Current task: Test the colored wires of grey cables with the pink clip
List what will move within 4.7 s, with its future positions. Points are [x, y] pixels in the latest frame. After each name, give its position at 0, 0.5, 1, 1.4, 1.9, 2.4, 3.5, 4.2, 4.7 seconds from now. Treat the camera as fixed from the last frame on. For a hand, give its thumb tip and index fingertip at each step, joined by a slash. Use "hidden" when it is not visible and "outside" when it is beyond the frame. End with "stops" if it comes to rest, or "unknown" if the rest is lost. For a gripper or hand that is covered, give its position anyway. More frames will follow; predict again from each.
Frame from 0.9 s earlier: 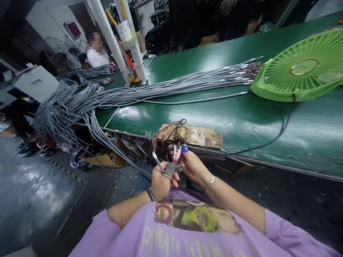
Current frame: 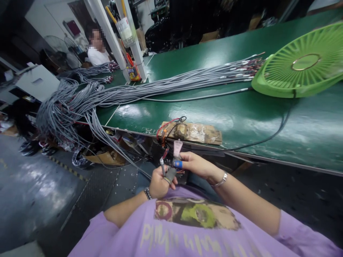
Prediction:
grey cables with colored wire ends: [163, 170] [161, 167] [168, 175] [158, 168] [158, 168] [160, 168] [159, 160] [162, 158] [162, 158]
left hand: [181, 170]/[174, 179] [175, 163]/[174, 171] [181, 175]/[178, 184] [170, 164]/[173, 171] [172, 165]/[174, 174] [174, 168]/[175, 181] [174, 162]/[175, 171] stops
right hand: [173, 166]/[176, 168] [181, 169]/[177, 165] [170, 168]/[176, 170] [173, 165]/[178, 169] [173, 163]/[175, 166] [173, 165]/[175, 166] [179, 142]/[176, 152] [178, 139]/[175, 147] [178, 139]/[175, 148]

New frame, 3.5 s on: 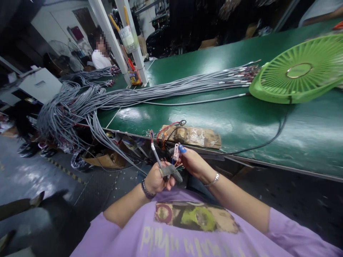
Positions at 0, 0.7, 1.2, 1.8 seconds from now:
left hand: [174, 166]/[175, 175] [176, 166]/[177, 175] [176, 166]/[177, 176] [177, 171]/[178, 182]

